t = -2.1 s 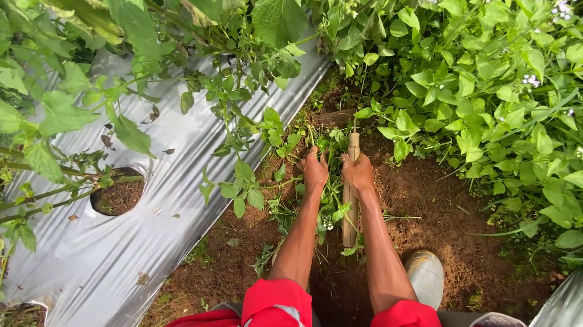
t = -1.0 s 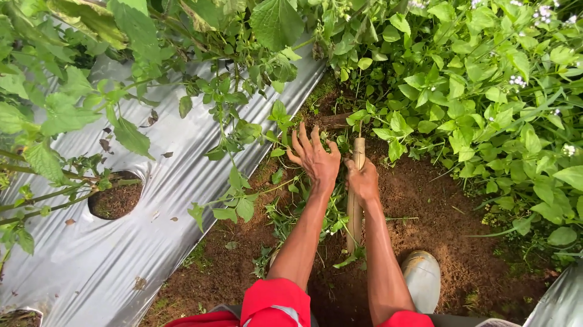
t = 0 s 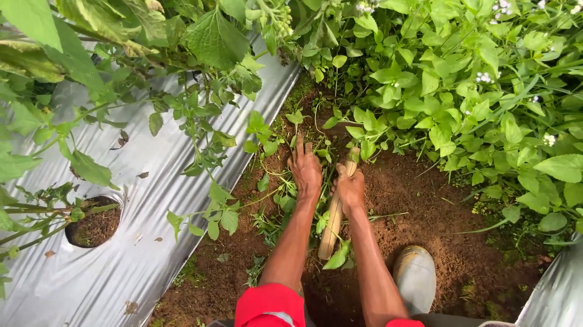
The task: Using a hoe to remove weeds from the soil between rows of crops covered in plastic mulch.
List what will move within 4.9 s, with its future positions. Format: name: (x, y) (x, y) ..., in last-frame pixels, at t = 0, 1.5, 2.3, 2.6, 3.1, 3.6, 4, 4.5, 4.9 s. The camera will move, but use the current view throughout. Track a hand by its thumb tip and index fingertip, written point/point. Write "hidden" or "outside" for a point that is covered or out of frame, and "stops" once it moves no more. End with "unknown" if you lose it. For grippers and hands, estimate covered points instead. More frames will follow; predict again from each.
small hand hoe with wooden handle: (346, 179) (339, 175) (342, 176) (337, 173) (340, 178) (342, 179) (342, 153) (337, 162) (339, 193)
bunch of uprooted leafy weeds: (310, 221) (310, 221) (310, 221) (310, 221) (310, 221) (293, 219) (291, 219) (291, 219) (300, 224)
left hand: (310, 147)/(299, 134) (306, 153)/(303, 142) (305, 156)/(306, 143) (308, 156)/(310, 145) (310, 157)/(310, 147) (317, 162)/(311, 157) (309, 154)/(301, 139) (313, 162)/(306, 150) (303, 155)/(296, 136)
right hand: (341, 167)/(339, 172) (334, 164)/(332, 168) (335, 169)/(332, 174) (332, 163)/(330, 166) (332, 170)/(332, 175) (335, 172)/(333, 177) (337, 137)/(335, 146) (329, 152)/(328, 159) (330, 182)/(330, 189)

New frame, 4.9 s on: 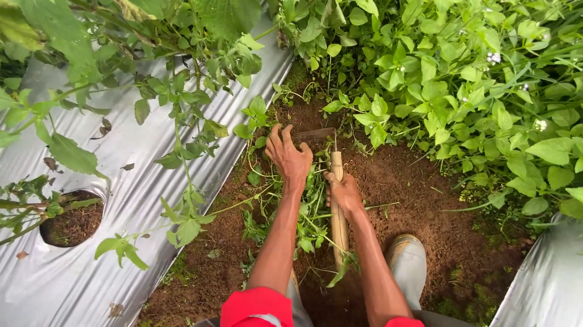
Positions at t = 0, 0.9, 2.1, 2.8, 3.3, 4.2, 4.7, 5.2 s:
small hand hoe with wooden handle: (337, 185) (356, 171) (334, 153) (340, 168) (350, 159) (358, 151) (355, 154) (350, 154)
bunch of uprooted leafy weeds: (302, 216) (272, 230) (277, 218) stops
left hand: (300, 147)/(293, 128) (277, 203)/(298, 182) (306, 137)/(304, 152) (313, 151)/(312, 143) (307, 162)/(310, 158) (304, 152)/(307, 152) (304, 152)/(308, 153) (299, 153)/(303, 155)
right hand: (328, 174)/(327, 182) (353, 156)/(351, 163) (329, 147)/(328, 152) (328, 159)/(339, 158) (350, 143)/(354, 145) (358, 137)/(354, 142) (355, 137)/(355, 142) (351, 141)/(348, 146)

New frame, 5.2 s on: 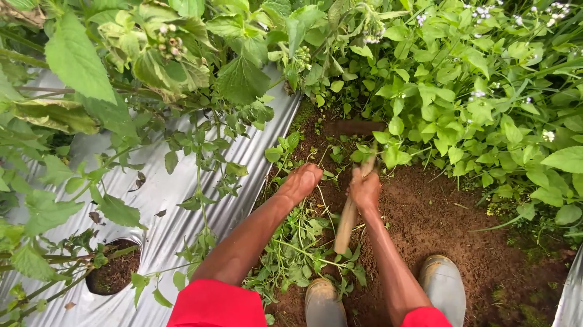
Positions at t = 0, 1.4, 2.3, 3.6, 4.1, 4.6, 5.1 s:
small hand hoe with wooden handle: (360, 183) (359, 180) (342, 197) (335, 176) (329, 181) (347, 173) (338, 169)
left hand: (310, 185)/(315, 187) (301, 199)/(307, 203) (302, 182)/(303, 172) (290, 161)/(298, 149) (296, 182)/(301, 177) (299, 181)/(301, 181) (297, 175)/(299, 174)
right hand: (359, 170)/(357, 175) (356, 168)/(357, 172) (336, 183)/(335, 190) (326, 166)/(328, 171) (323, 172)/(324, 175) (345, 159)/(343, 160) (341, 159)/(341, 156)

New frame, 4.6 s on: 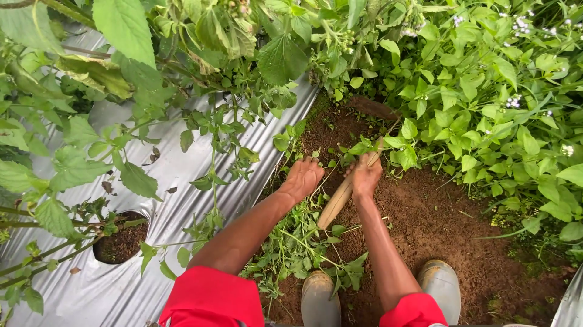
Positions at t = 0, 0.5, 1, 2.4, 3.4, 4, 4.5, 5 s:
small hand hoe with wooden handle: (360, 170) (350, 165) (358, 162) (345, 170) (350, 187) (343, 186) (358, 203) (344, 184)
left hand: (311, 174)/(312, 174) (309, 168)/(311, 167) (311, 168)/(313, 165) (306, 174)/(309, 168) (312, 169)/(316, 162) (301, 169)/(306, 162) (312, 165)/(321, 150) (313, 164)/(322, 145)
right hand: (360, 156)/(357, 157) (354, 156)/(354, 153) (358, 156)/(355, 158) (347, 157)/(344, 162) (344, 175)/(343, 182) (337, 170)/(336, 176) (350, 191)/(349, 195) (339, 172)/(336, 176)

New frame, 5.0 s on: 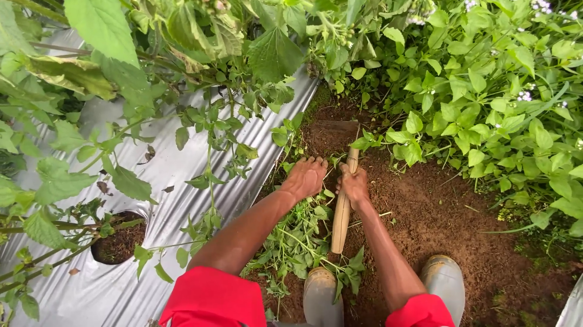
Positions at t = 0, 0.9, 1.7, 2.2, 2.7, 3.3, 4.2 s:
small hand hoe with wooden handle: (348, 179) (369, 185) (369, 178) (349, 216) (411, 229) (410, 210) (380, 180)
left hand: (316, 159)/(325, 139) (311, 155)/(323, 138) (316, 156)/(322, 151) (316, 174)/(316, 167) (411, 176)/(415, 172) (398, 142)/(418, 137) (365, 153)/(399, 146)
right hand: (343, 167)/(340, 170) (366, 175)/(363, 178) (363, 165)/(363, 171) (345, 199)/(344, 208) (409, 217)/(411, 223) (409, 198)/(409, 200) (390, 167)/(391, 174)

